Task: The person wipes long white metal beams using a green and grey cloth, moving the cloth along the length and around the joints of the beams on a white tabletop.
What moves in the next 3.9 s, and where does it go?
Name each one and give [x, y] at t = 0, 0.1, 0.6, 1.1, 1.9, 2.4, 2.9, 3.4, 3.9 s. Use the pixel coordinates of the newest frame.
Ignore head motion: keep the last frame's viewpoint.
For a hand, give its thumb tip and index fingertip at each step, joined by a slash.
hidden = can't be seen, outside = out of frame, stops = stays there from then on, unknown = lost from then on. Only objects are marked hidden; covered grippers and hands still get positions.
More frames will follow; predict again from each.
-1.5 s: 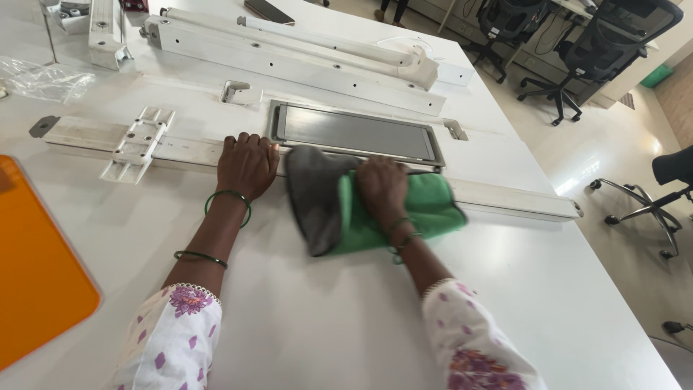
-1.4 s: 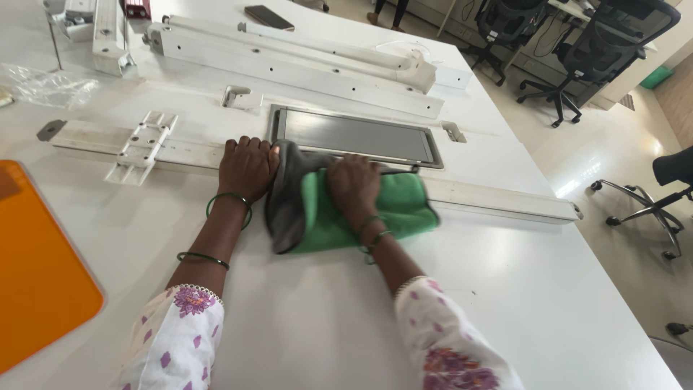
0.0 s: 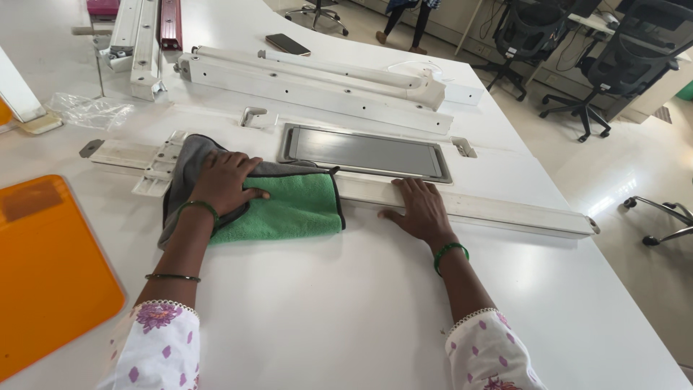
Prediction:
green and grey cloth: [254, 195] [256, 198] [253, 197] [292, 203] [217, 188] [317, 201] [340, 203] [247, 194] [294, 201]
left hand: [266, 198]/[258, 160] [268, 198]/[260, 162] [268, 186]/[260, 169] [317, 209]/[308, 172] [237, 181]/[231, 154] [338, 193]/[330, 175] [357, 197]/[352, 170] [266, 196]/[257, 156] [312, 203]/[304, 166]
right hand: [378, 212]/[397, 181] [377, 208]/[395, 180] [378, 198]/[389, 185] [385, 209]/[392, 189] [375, 206]/[384, 181] [392, 199]/[389, 184] [401, 194]/[404, 192] [374, 205]/[382, 179] [377, 205]/[383, 182]

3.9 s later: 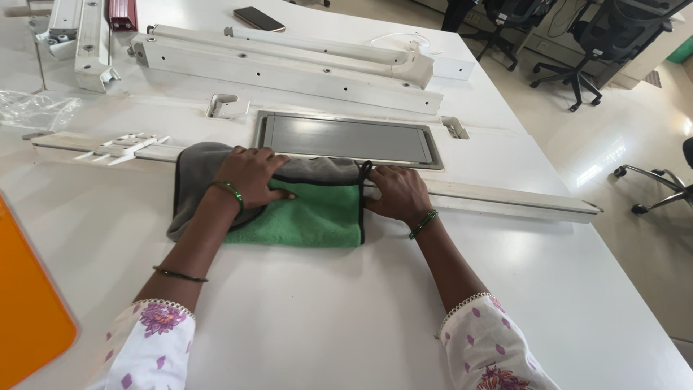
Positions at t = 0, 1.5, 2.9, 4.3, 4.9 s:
green and grey cloth: [273, 198] [322, 203] [515, 216] [382, 208] [381, 213]
left hand: [292, 200]/[282, 159] [261, 148]/[238, 166] [255, 144]/[232, 169] [254, 135]/[224, 170] [264, 159]/[248, 164]
right hand: [362, 200]/[368, 175] [376, 192]/[381, 179] [457, 198]/[470, 176] [320, 195]/[338, 174] [316, 196]/[335, 174]

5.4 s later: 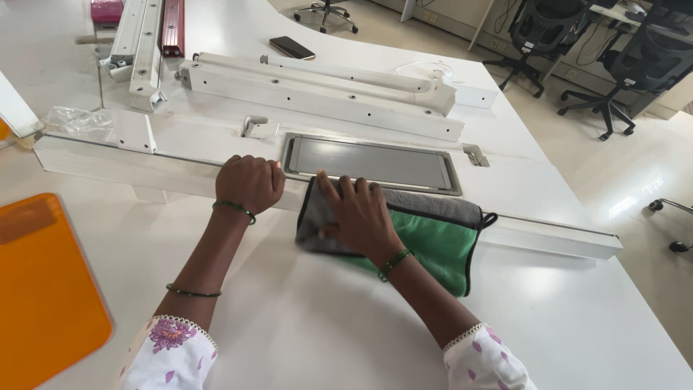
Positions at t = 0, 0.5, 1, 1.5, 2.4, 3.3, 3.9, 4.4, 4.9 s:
green and grey cloth: [392, 231] [398, 231] [398, 231] [418, 223] [504, 224] [360, 222] [467, 228] [370, 228] [505, 228]
left hand: [276, 163]/[264, 184] [303, 182]/[286, 184] [296, 211]/[299, 181] [291, 213]/[298, 182] [299, 209]/[298, 181] [317, 184]/[311, 182] [323, 184]/[311, 180] [312, 187]/[303, 186] [316, 183]/[310, 183]
right hand: [326, 234]/[325, 174] [328, 224]/[334, 184] [329, 225]/[338, 188] [381, 190]/[386, 183] [516, 180]/[540, 200] [344, 191]/[347, 170] [457, 197]/[467, 185] [350, 195]/[354, 178] [491, 197]/[493, 181]

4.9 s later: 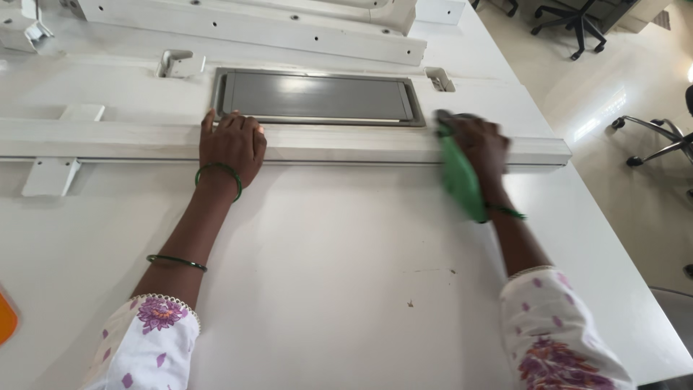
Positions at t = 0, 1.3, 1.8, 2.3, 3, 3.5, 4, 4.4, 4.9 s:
green and grey cloth: [463, 166] [495, 160] [520, 165] [366, 169] [409, 169] [348, 169] [272, 164] [262, 158] [70, 148]
left hand: [258, 130]/[253, 130] [263, 125]/[256, 130] [265, 126]/[256, 132] [266, 126]/[256, 130] [269, 125]/[258, 131] [277, 124]/[260, 129] [312, 118]/[293, 104] [315, 137]/[298, 120] [122, 111]/[102, 101]
right hand: [450, 134]/[452, 118] [491, 134]/[493, 117] [520, 135]/[529, 124] [359, 134]/[362, 123] [398, 135]/[397, 124] [340, 131]/[344, 121] [330, 96]/[323, 102] [337, 118]/[342, 133] [342, 121]/[346, 135]

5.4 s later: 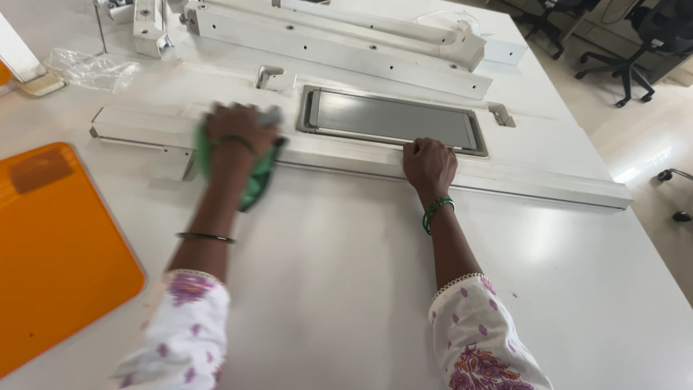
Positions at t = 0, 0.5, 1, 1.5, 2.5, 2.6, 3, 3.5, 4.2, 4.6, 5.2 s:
green and grey cloth: [240, 158] [191, 145] [132, 144] [277, 159] [131, 140] [130, 139] [197, 149] [333, 163] [289, 167] [366, 168] [426, 183]
left hand: [275, 128]/[252, 118] [227, 122]/[208, 108] [167, 109]/[150, 104] [314, 131]/[299, 130] [151, 103]/[133, 94] [150, 100]/[132, 94] [230, 113]/[217, 116] [364, 135]/[347, 137] [254, 138]/[255, 126] [266, 141]/[252, 123] [289, 151]/[253, 125]
right hand: [412, 145]/[414, 159] [415, 147]/[415, 161] [412, 146]/[416, 162] [412, 148]/[414, 162] [413, 146]/[416, 160] [413, 147]/[416, 161] [411, 148]/[414, 161] [413, 149]/[414, 161] [267, 166]/[265, 123] [349, 177]/[349, 129] [407, 189]/[409, 144]

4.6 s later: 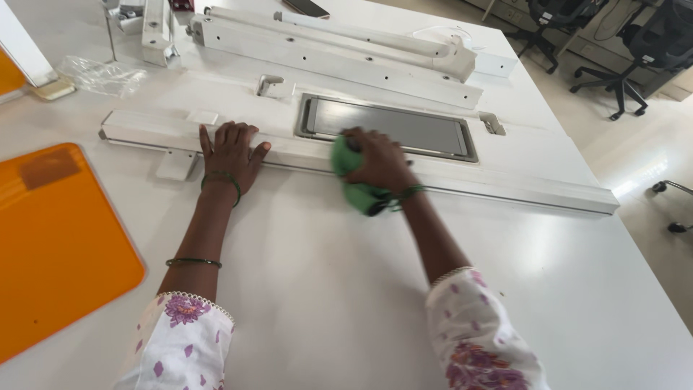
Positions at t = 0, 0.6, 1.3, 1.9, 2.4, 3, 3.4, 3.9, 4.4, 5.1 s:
green and grey cloth: [363, 173] [422, 189] [374, 177] [476, 194] [429, 187] [568, 202] [488, 195] [479, 191] [579, 202] [418, 184]
long white metal beam with cross bracket: [362, 161] [359, 165] [366, 164] [361, 166] [369, 167] [377, 165] [374, 166] stops
left hand: [267, 146]/[254, 129] [289, 156]/[254, 130] [298, 163]/[262, 133] [311, 169]/[276, 138] [394, 182]/[374, 156] [398, 179]/[376, 155] [400, 179]/[376, 157] [399, 177]/[376, 153] [396, 179]/[375, 156] [383, 176]/[377, 154]
right hand: [346, 182]/[347, 135] [403, 194]/[405, 151] [357, 187]/[359, 142] [449, 204]/[464, 160] [404, 196]/[415, 152] [532, 210]/[553, 168] [462, 204]/[474, 161] [453, 198]/[463, 155] [566, 175]/[580, 171] [390, 169]/[408, 146]

